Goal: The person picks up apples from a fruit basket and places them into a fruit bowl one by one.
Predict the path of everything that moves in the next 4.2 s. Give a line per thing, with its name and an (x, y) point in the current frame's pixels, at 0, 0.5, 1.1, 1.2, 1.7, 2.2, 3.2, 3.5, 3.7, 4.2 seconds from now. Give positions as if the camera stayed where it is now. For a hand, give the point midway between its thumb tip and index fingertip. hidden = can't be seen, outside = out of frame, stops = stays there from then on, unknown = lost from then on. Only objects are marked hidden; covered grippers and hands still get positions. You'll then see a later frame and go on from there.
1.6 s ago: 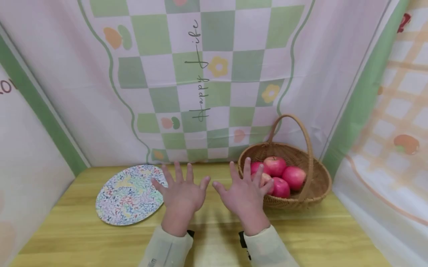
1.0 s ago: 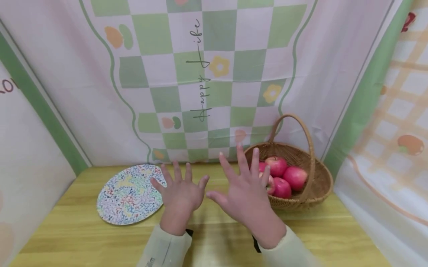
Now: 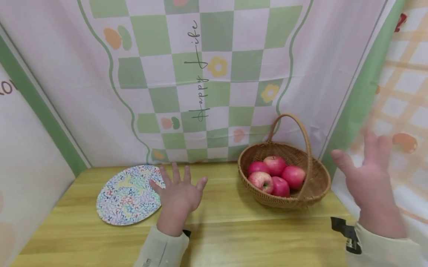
wicker basket with handle: (284, 175) (284, 175) (282, 173) (283, 173) (281, 176) (267, 179) (247, 186) (242, 188) stops
red apple with pale yellow top: (261, 182) (261, 182) (261, 182) (261, 182) (258, 188) (246, 193) (225, 204) (221, 206) stops
red apple: (257, 169) (257, 169) (257, 169) (257, 169) (256, 171) (244, 175) (224, 183) (220, 184) stops
red apple: (274, 165) (274, 165) (274, 165) (274, 165) (272, 165) (260, 167) (240, 172) (236, 173) stops
right hand: (361, 141) (322, 164) (308, 183) (308, 183) (308, 185) (295, 186) (272, 192) (268, 193) stops

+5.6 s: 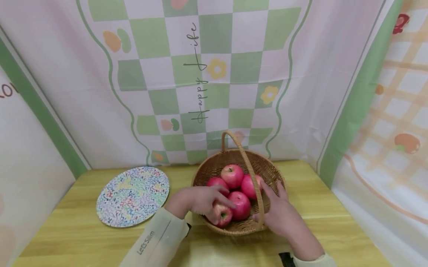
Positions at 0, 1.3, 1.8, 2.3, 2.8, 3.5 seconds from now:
red apple with pale yellow top: (221, 214) (220, 203) (221, 198) (218, 188) (195, 177) (125, 175)
left hand: (234, 215) (234, 204) (236, 199) (231, 187) (206, 173) (136, 169)

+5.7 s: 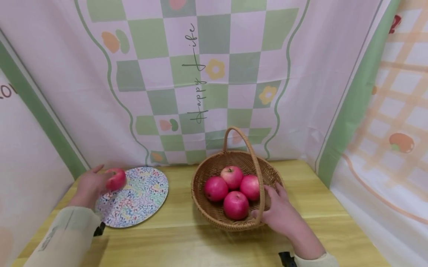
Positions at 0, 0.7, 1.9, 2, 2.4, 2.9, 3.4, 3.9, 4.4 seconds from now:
red apple: (216, 188) (216, 188) (216, 188) (216, 188) (215, 191) (214, 191) (213, 193) (212, 196) (211, 199)
right hand: (266, 198) (267, 199) (263, 199) (263, 199) (263, 198) (263, 198) (260, 198) (258, 200) (256, 202)

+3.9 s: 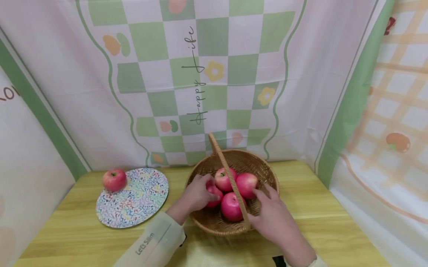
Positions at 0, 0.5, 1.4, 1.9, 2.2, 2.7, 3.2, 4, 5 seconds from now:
red apple: (212, 196) (211, 198) (212, 190) (212, 190) (213, 186) (210, 183) (195, 182) (163, 187) (113, 202)
left hand: (227, 192) (226, 197) (228, 183) (229, 185) (228, 181) (224, 177) (208, 175) (171, 176) (126, 193)

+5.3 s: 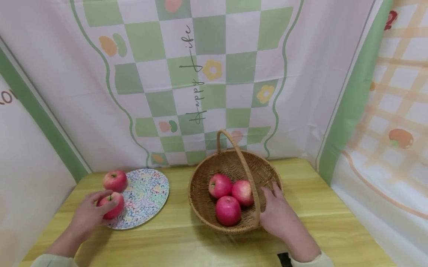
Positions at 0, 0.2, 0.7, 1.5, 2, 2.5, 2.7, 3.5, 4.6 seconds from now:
left hand: (124, 195) (123, 196) (121, 195) (119, 197) (117, 198) (109, 191) (108, 190) (143, 171) (224, 180)

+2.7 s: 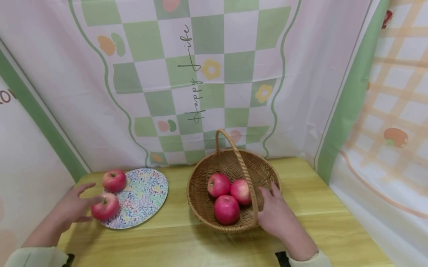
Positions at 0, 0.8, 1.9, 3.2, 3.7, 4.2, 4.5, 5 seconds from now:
left hand: (107, 189) (142, 170) (223, 179) (233, 181) (233, 186) stops

